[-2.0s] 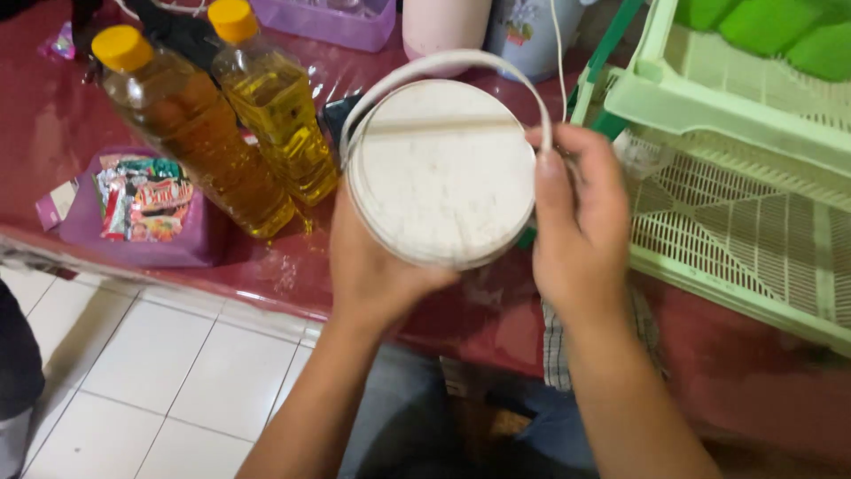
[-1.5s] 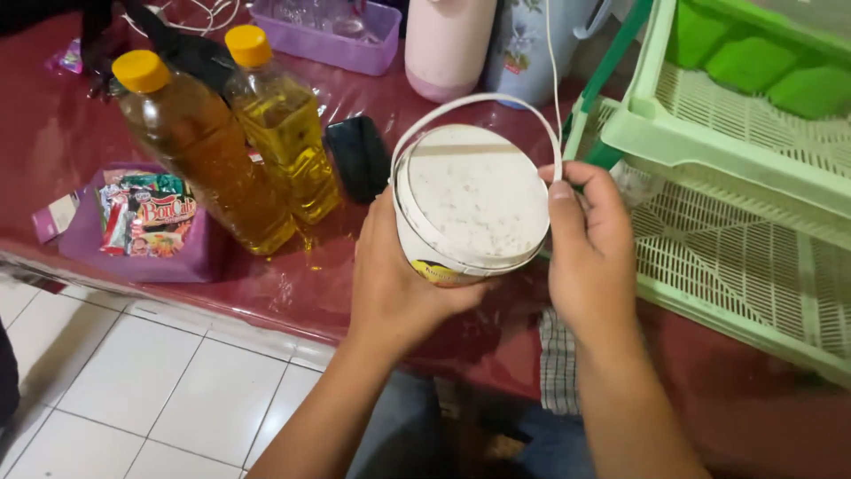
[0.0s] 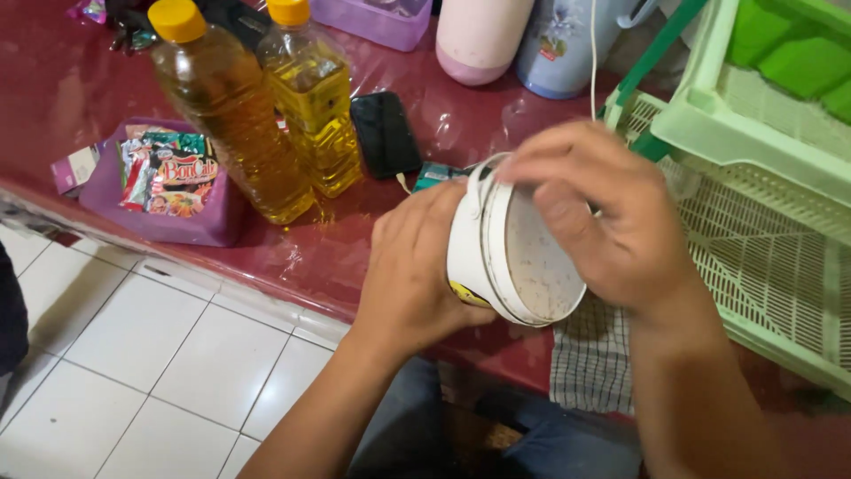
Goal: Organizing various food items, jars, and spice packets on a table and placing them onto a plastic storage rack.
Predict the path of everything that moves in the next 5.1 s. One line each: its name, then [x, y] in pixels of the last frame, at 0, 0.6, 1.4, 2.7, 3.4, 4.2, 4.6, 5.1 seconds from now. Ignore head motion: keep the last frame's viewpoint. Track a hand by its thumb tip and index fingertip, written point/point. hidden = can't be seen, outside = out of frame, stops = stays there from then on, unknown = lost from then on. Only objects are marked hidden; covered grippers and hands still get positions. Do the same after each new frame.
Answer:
white plastic tub with yellow label: [495, 255] [492, 283] [495, 284] [269, 294] [170, 328] [155, 335] [161, 335] [266, 298]
round white tub lid: [535, 253] [526, 292] [565, 280] [258, 285] [131, 274] [133, 235] [165, 243] [282, 248]
left hand: [495, 305]/[463, 183] [475, 335]/[473, 227] [475, 339]/[471, 233] [306, 359]/[249, 239] [227, 373]/[119, 303] [174, 347]/[130, 312] [177, 354]/[136, 295] [291, 344]/[225, 244]
right hand: [535, 182]/[516, 156] [481, 202]/[491, 215] [595, 160]/[563, 214] [267, 356]/[225, 239] [144, 351]/[83, 226] [105, 282]/[117, 182] [148, 290]/[145, 199] [270, 296]/[252, 203]

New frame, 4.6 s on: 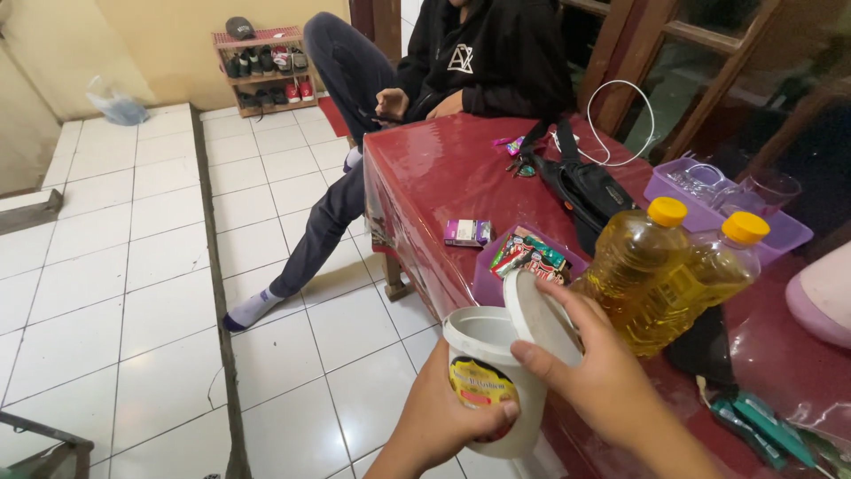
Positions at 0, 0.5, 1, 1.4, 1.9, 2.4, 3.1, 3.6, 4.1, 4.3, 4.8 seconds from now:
white plastic tub with yellow label: [495, 381] [599, 416] outside outside outside outside outside outside outside outside outside
round white tub lid: [544, 323] [630, 383] outside outside outside outside outside outside outside outside outside
left hand: [511, 407]/[486, 337] [598, 472]/[575, 348] outside/[739, 407] outside/[790, 432] outside/[765, 436] outside outside outside outside outside outside
right hand: [523, 350]/[541, 284] [594, 415]/[608, 330] outside/[778, 413] outside/[833, 445] outside/[764, 435] outside outside outside outside outside outside

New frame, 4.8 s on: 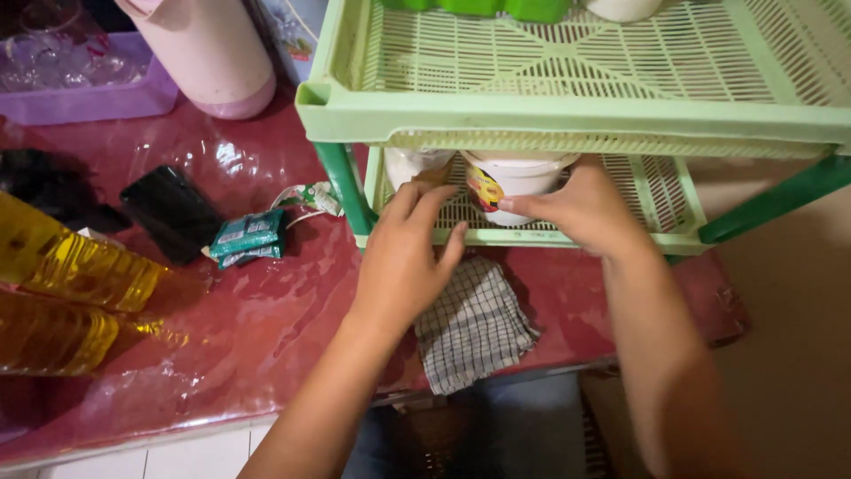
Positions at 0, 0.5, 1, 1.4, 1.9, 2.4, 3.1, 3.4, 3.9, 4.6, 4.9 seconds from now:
white plastic tub with yellow label: [516, 182] [509, 184] [510, 181] [510, 181] [514, 184] [505, 184] [429, 175] [431, 177] [432, 168] stops
round white tub lid: [521, 156] [515, 160] [513, 156] [515, 157] [517, 158] [509, 159] [430, 151] stops
teal Bango sachet strips: [247, 237] [247, 237] [247, 237] [247, 237] [247, 237] [247, 237] [247, 237] [247, 237] [247, 237] [247, 237] [266, 229]
left hand: [463, 230]/[451, 185] [465, 251]/[451, 190] [473, 261]/[448, 175] [478, 253]/[431, 179] [484, 263]/[437, 171] [496, 265]/[437, 150] [499, 307]/[448, 215] [492, 304]/[448, 217] [484, 299]/[443, 217] [396, 286]/[380, 238] [265, 273]/[250, 210]
right hand: [509, 206]/[527, 147] [553, 235]/[556, 184] [513, 217]/[532, 167] [521, 222]/[536, 180] [522, 218]/[530, 170] [516, 214]/[528, 177] [455, 207]/[457, 183] [473, 205]/[475, 169] [446, 199]/[450, 168] [487, 189]/[489, 185] [476, 238]/[491, 270]

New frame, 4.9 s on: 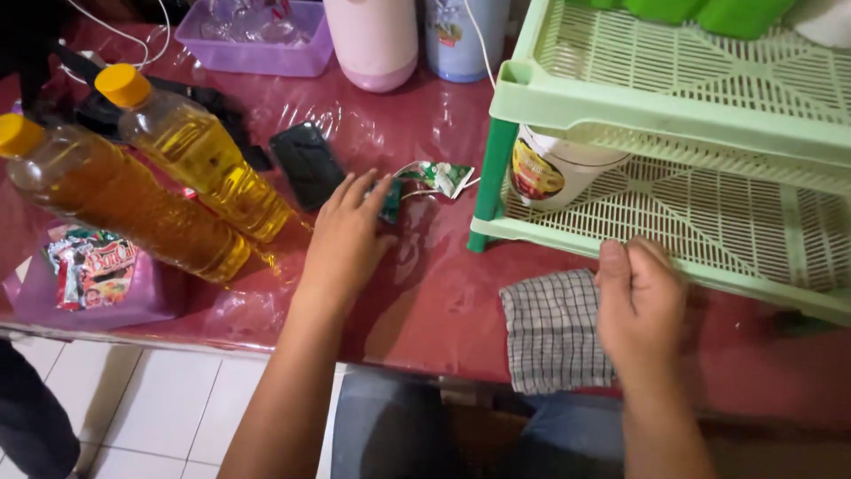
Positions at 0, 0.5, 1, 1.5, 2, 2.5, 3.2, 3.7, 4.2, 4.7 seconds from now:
teal Bango sachet strips: [386, 200] [374, 193] [499, 238] [563, 237] [591, 238] [596, 251] [601, 251] [593, 247] [612, 243] [611, 242]
left hand: [385, 237]/[389, 179] [375, 211]/[371, 183] [503, 257]/[491, 244] [565, 242]/[559, 218] [556, 223]/[562, 210] [558, 215]/[556, 198] [592, 244]/[589, 233] [607, 238]/[605, 220] [555, 237]/[571, 232] [545, 229]/[572, 233]
right hand: [601, 248]/[608, 283] [574, 268]/[574, 294] [508, 301]/[549, 234] [585, 268]/[611, 224] [633, 251]/[627, 234] [669, 258]/[650, 239] [671, 263]/[671, 222] [603, 275]/[638, 218] [715, 255]/[693, 223] [699, 251]/[737, 214]

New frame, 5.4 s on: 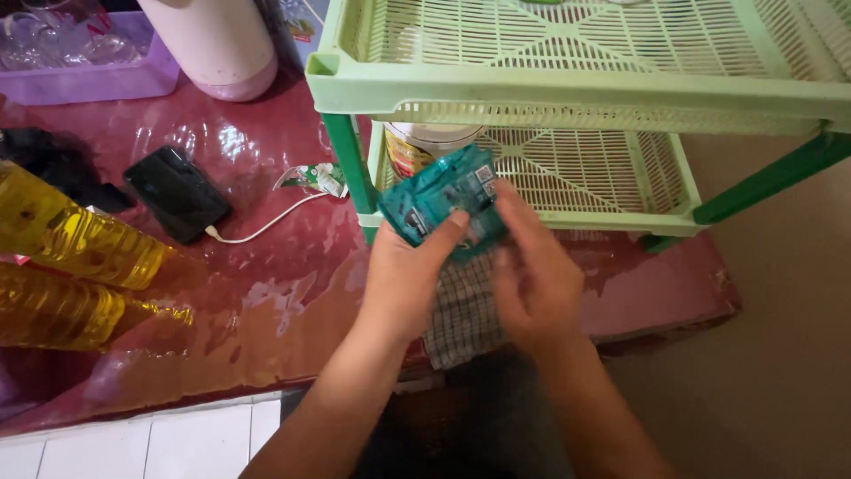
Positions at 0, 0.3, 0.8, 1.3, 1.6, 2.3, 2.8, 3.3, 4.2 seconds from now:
teal Bango sachet strips: [445, 202] [472, 216] [504, 214] [519, 193] [515, 188] [501, 196] [498, 198] [493, 201] [491, 214]
left hand: [462, 214]/[462, 183] [472, 219]/[471, 202] [411, 187]/[424, 189] [405, 184]/[434, 172] [427, 191]/[445, 165] [488, 208]/[476, 183] [483, 205]/[470, 186] [457, 195]/[462, 182] [449, 180]/[446, 168]
right hand: [499, 254]/[507, 196] [498, 238]/[531, 169] [591, 213]/[586, 195] [612, 201]/[597, 185] [603, 204]/[590, 185] [575, 212]/[580, 192] [581, 213]/[571, 205] [571, 230]/[546, 217] [557, 244]/[559, 212]

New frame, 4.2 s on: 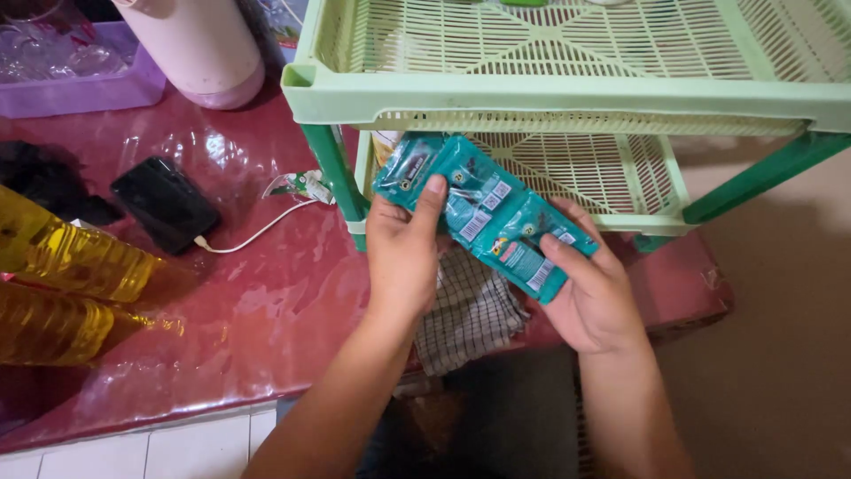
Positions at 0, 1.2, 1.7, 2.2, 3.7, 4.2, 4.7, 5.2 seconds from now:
teal Bango sachet strips: [484, 213] [510, 235] [482, 250] [533, 284] [521, 230] [498, 219] [526, 215] [519, 238]
left hand: [440, 180]/[437, 167] [468, 206]/[498, 203] [435, 172]/[465, 170] [475, 208]/[461, 181] [522, 257]/[510, 190] [493, 202]/[487, 164] [516, 225]/[504, 183] [478, 232]/[466, 213]
right hand: [551, 241]/[552, 209] [541, 216]/[541, 199] [539, 232]/[531, 217] [563, 269]/[545, 256] [550, 194]/[569, 181] [563, 294]/[547, 286] [563, 259]/[567, 219] [586, 254]/[595, 209]

